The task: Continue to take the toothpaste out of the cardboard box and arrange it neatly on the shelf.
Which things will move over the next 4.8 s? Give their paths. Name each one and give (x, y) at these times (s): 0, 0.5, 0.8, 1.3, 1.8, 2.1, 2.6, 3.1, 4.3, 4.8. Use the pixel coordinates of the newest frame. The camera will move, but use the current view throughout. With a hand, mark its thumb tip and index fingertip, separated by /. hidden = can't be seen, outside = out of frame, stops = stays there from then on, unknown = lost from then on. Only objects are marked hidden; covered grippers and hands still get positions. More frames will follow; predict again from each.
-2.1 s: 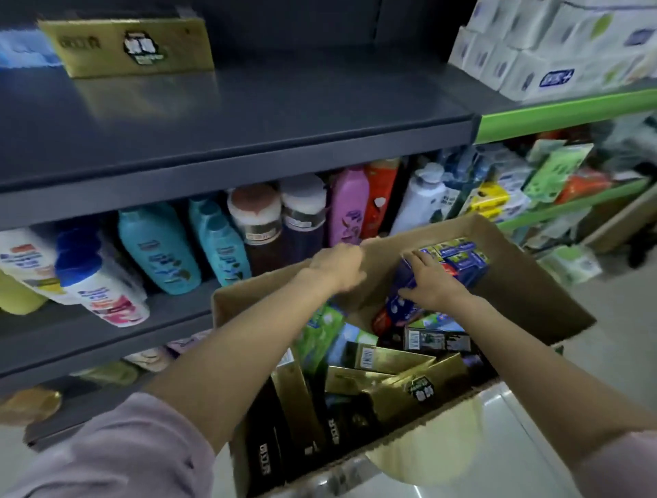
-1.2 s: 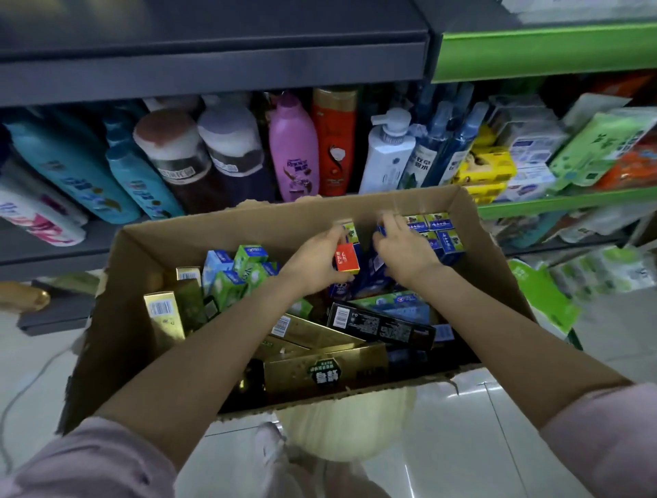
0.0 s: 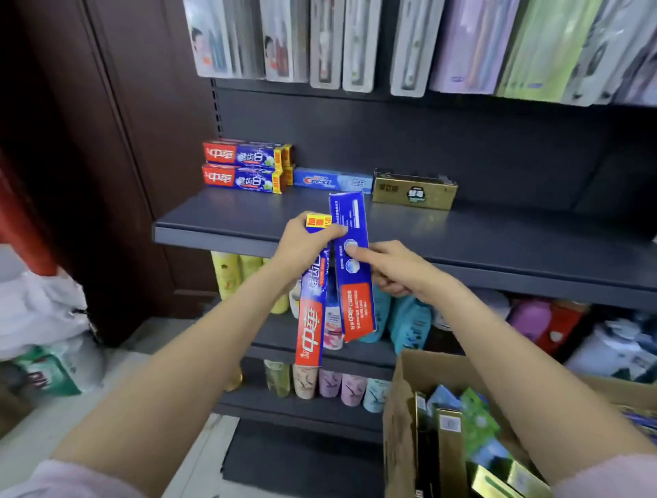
red and blue Zhonghua toothpaste box: (313, 291) (246, 215) (232, 199) (187, 185) (200, 178) (216, 183) (227, 170) (246, 165) (256, 190) (240, 184)
red and blue Zhonghua toothpaste box: (353, 267) (283, 193) (274, 181) (234, 145) (250, 149) (249, 161) (239, 159) stops
left hand: (347, 227)/(332, 226) (259, 140)/(260, 152) (239, 130)/(235, 127) (212, 132)/(212, 135) (191, 112)/(189, 128) (185, 114)/(183, 132) (188, 107)/(194, 121) (190, 124)/(191, 120) (231, 177)/(239, 159) (369, 232)/(375, 233)
right hand: (347, 243)/(351, 264) (290, 185)/(273, 179) (259, 170)/(253, 138) (220, 130)/(232, 128) (234, 142)/(223, 127) (234, 158)/(224, 141) (194, 141)/(198, 157) (215, 149)/(222, 139) (254, 182)/(264, 166) (394, 246)/(396, 244)

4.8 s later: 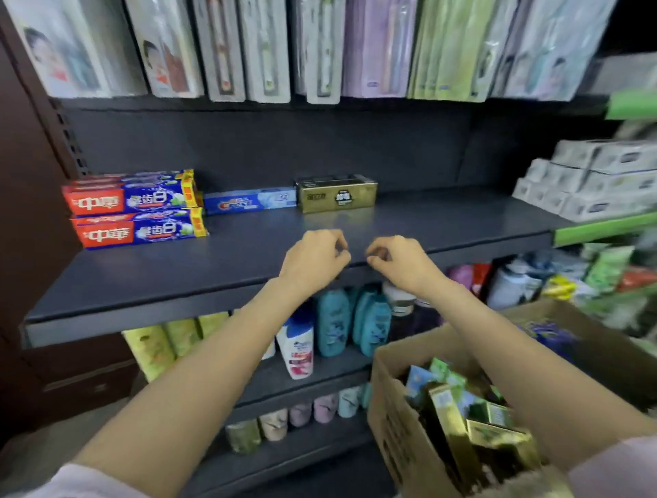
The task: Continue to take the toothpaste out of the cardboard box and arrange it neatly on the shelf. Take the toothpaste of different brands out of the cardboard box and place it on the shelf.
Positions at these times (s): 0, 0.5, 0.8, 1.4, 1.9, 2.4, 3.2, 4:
light blue Crest toothpaste box: (419, 383) (419, 383) (424, 377) (436, 365) (462, 328) (338, 280) (235, 215) (223, 230)
green Crest toothpaste box: (441, 372) (441, 372) (444, 375) (461, 375) (487, 286) (411, 220) (288, 167) (253, 160)
left hand: (343, 251)/(346, 250) (435, 341)/(431, 343) (441, 365)/(425, 360) (451, 346)/(433, 331) (452, 257)/(443, 252) (414, 236)/(384, 198) (280, 186)/(268, 157) (223, 150)/(217, 161)
right hand: (369, 257)/(367, 254) (471, 350)/(460, 341) (445, 366)/(447, 362) (475, 357)/(474, 342) (503, 253)/(495, 235) (434, 167)/(446, 164) (292, 136)/(288, 148) (270, 155)/(263, 145)

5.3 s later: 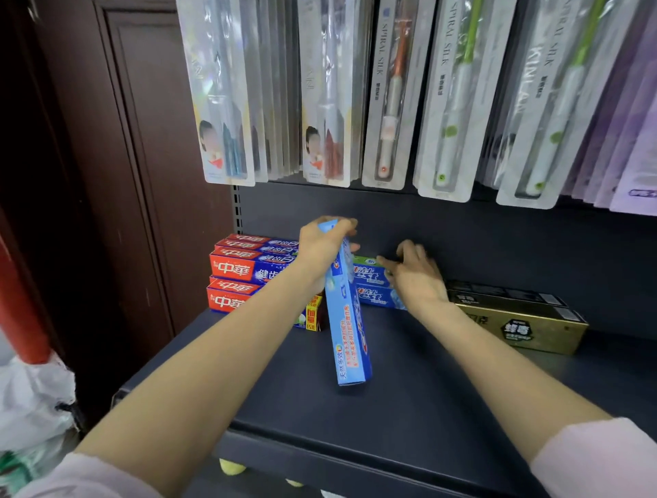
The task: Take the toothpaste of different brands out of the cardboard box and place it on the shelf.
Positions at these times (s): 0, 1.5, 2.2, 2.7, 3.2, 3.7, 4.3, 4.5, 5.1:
light blue Crest toothpaste box: (345, 305) (379, 280) (381, 305) (364, 295) stops
green Crest toothpaste box: (370, 272) (399, 279) stops
left hand: (357, 221)/(351, 225) (388, 266)/(390, 240) (356, 284)/(370, 271) (409, 324)/(409, 315) outside outside outside outside outside
right hand: (385, 274)/(388, 262) (401, 270)/(435, 204) (404, 301)/(410, 264) (455, 334)/(445, 322) outside outside outside outside outside

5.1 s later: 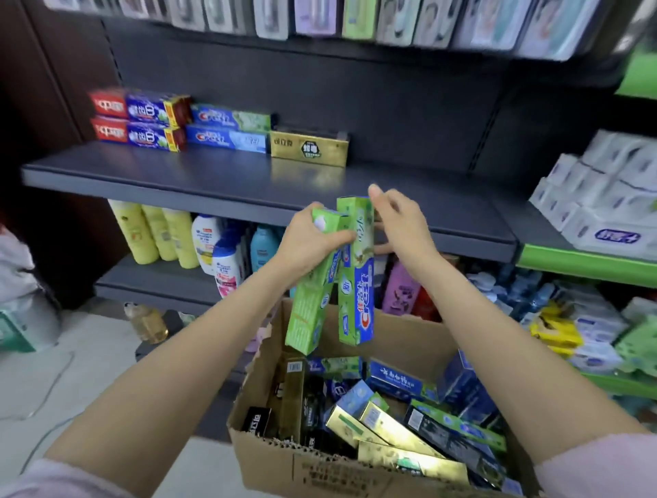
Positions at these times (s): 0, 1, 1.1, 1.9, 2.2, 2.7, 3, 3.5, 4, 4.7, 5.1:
green Crest toothpaste box: (356, 271) (192, 127) (201, 117) (224, 140) stops
green Crest toothpaste box: (314, 282) (181, 107) (156, 128) (175, 121) (198, 115) (202, 110) (200, 108) (229, 109) (241, 126) (224, 115) (224, 115)
left hand: (359, 233)/(339, 225) (191, 109)/(182, 91) (183, 96)/(174, 83) (186, 64)/(179, 68) (176, 46)/(180, 64) (194, 104)/(201, 83) (175, 89)/(189, 89) (202, 92)/(210, 83) (208, 108)/(218, 98) (287, 170)/(285, 178) (329, 292)/(329, 299)
right hand: (362, 187)/(371, 217) (208, 115)/(221, 99) (215, 110)/(230, 96) (187, 100)/(183, 112) (179, 104)/(176, 97) (206, 87)/(205, 94) (216, 99)/(208, 60) (234, 106)/(240, 86) (243, 120)/(245, 103) (298, 185)/(296, 186) (345, 278)/(337, 271)

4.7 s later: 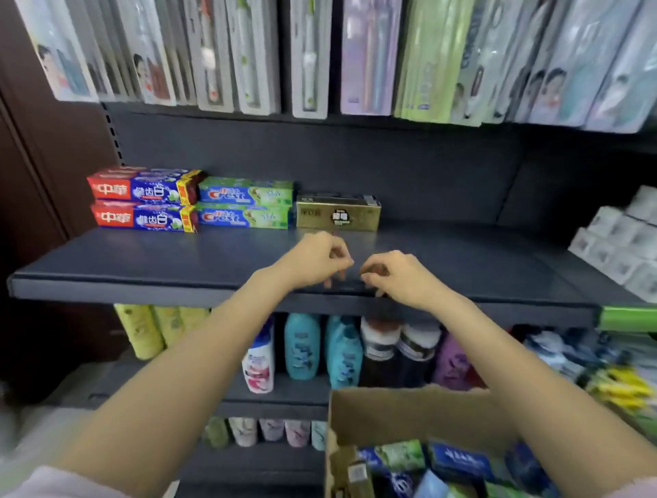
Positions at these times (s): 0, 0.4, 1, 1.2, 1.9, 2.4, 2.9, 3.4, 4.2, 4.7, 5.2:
green Crest toothpaste box: (390, 457) (390, 457) (393, 459) (394, 468) (415, 406) (380, 344) (243, 203) (244, 203) (238, 204) stops
dark blue Yunnan Baiyao toothpaste box: (467, 464) (467, 464) (470, 466) (466, 473) (458, 442) (442, 342) (335, 244) (313, 230) (409, 206) (434, 207) (417, 218)
left hand: (348, 260)/(345, 268) (406, 393)/(406, 400) (406, 476)/(400, 448) (400, 474)/(403, 444) (431, 423)/(411, 393) (426, 317)/(391, 287) (270, 210)/(277, 172) (248, 206)/(274, 189) (408, 247)/(385, 194) (378, 216)/(377, 192) (366, 220)/(370, 197)
right hand: (363, 275)/(357, 275) (428, 377)/(414, 367) (451, 472)/(442, 448) (451, 469)/(445, 457) (451, 434)/(452, 409) (443, 290)/(433, 256) (302, 202)/(308, 205) (291, 187)/(302, 192) (394, 201)/(393, 200) (433, 204)/(420, 179) (406, 222)/(397, 197)

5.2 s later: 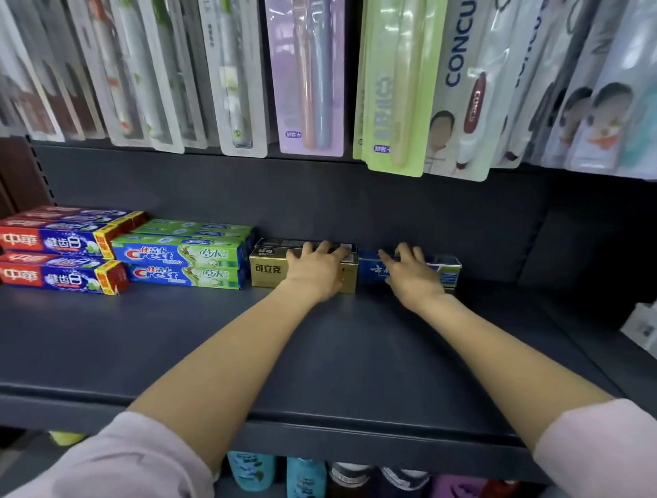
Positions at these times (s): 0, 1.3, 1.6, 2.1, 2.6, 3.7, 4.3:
light blue Crest toothpaste box: outside outside outside outside outside (164, 292) (186, 274)
black toothpaste box: outside outside outside outside outside (338, 242) (286, 231)
left hand: (338, 276)/(345, 245) outside outside outside outside (289, 272)/(289, 210) (274, 256)/(281, 226)
right hand: (393, 278)/(383, 244) outside outside outside outside (332, 257)/(368, 226) (315, 251)/(325, 214)

